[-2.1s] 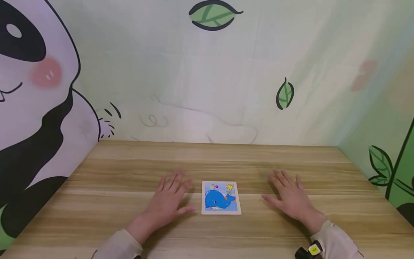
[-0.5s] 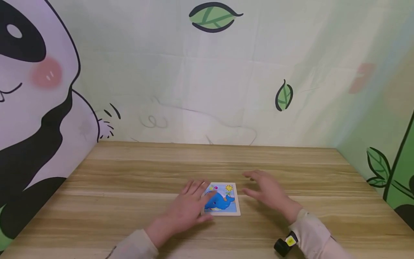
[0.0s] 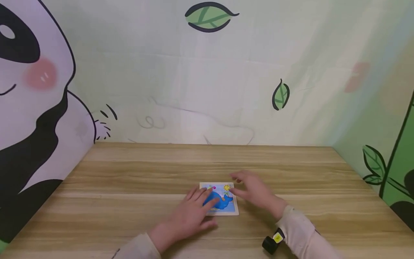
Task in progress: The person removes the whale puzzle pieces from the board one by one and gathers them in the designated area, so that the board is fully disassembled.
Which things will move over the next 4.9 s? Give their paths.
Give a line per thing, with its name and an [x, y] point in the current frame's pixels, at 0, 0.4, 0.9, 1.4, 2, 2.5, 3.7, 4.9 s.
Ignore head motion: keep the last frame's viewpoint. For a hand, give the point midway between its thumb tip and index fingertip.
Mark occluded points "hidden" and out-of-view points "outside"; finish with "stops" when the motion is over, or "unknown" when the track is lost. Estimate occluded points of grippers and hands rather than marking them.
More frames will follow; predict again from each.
light blue corner puzzle piece: [208, 187] [208, 187] [208, 187] [208, 187] [208, 187] [207, 188] [207, 187] [219, 179]
right hand: [225, 179] [217, 182] [210, 182] [207, 184] [207, 184] [207, 184] [207, 179] [217, 171]

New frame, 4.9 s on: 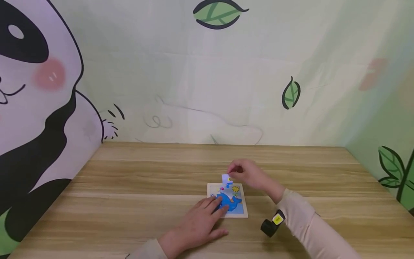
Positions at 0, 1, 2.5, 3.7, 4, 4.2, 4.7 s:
light blue corner puzzle piece: [227, 181] [244, 180] [252, 189] stops
right hand: [224, 171] [241, 170] [248, 179] [248, 180] [247, 178] [245, 177] [235, 178]

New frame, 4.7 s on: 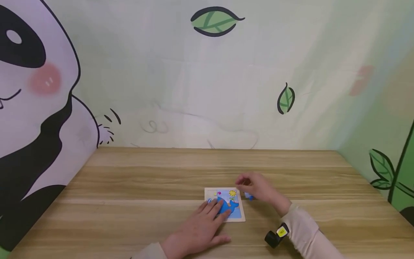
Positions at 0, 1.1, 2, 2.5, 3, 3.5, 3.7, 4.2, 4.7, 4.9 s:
puzzle piece with pink dot: [221, 194] [221, 194] [221, 193] [221, 193] [221, 192] [222, 193] [223, 192] [225, 191] [226, 191] [229, 189]
right hand: [232, 181] [219, 186] [214, 188] [215, 189] [215, 187] [216, 185] [216, 183] [218, 182] [221, 182] [223, 180]

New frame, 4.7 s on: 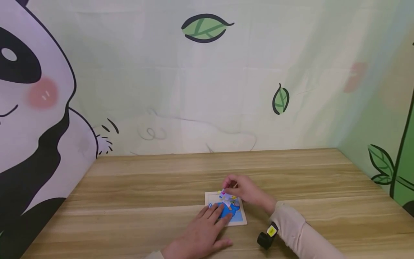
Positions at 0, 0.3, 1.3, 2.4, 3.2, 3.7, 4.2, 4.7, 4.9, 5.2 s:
puzzle piece with pink dot: [225, 194] [228, 192] [246, 189] [260, 190] [263, 194] stops
right hand: [220, 185] [222, 183] [236, 180] [250, 181] [252, 184] [251, 185] [251, 186] [249, 182] [247, 181] [243, 181]

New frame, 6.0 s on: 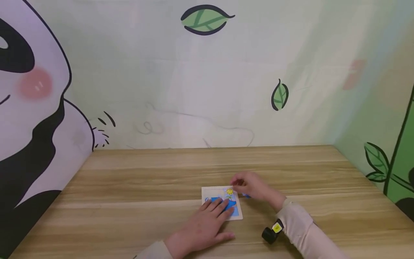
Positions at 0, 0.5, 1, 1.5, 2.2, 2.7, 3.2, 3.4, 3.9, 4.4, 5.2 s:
puzzle piece with yellow sun: [230, 192] [230, 192] [230, 193] [230, 193] [230, 193] [230, 192] [230, 190] [230, 191] [231, 191] [233, 189] [244, 184]
right hand: [227, 182] [223, 183] [222, 184] [223, 184] [223, 188] [224, 188] [223, 185] [223, 182] [223, 182] [226, 179] [237, 175]

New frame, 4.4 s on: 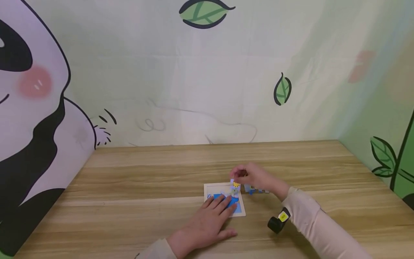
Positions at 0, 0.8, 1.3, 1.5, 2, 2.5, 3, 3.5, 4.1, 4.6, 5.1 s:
puzzle piece with yellow sun: [235, 186] [246, 181] [256, 181] [260, 183] [266, 184] [273, 187] [275, 188] stops
right hand: [228, 176] [239, 172] [248, 172] [251, 174] [257, 175] [263, 177] [265, 178] [266, 179] [266, 179] [266, 177] [264, 173]

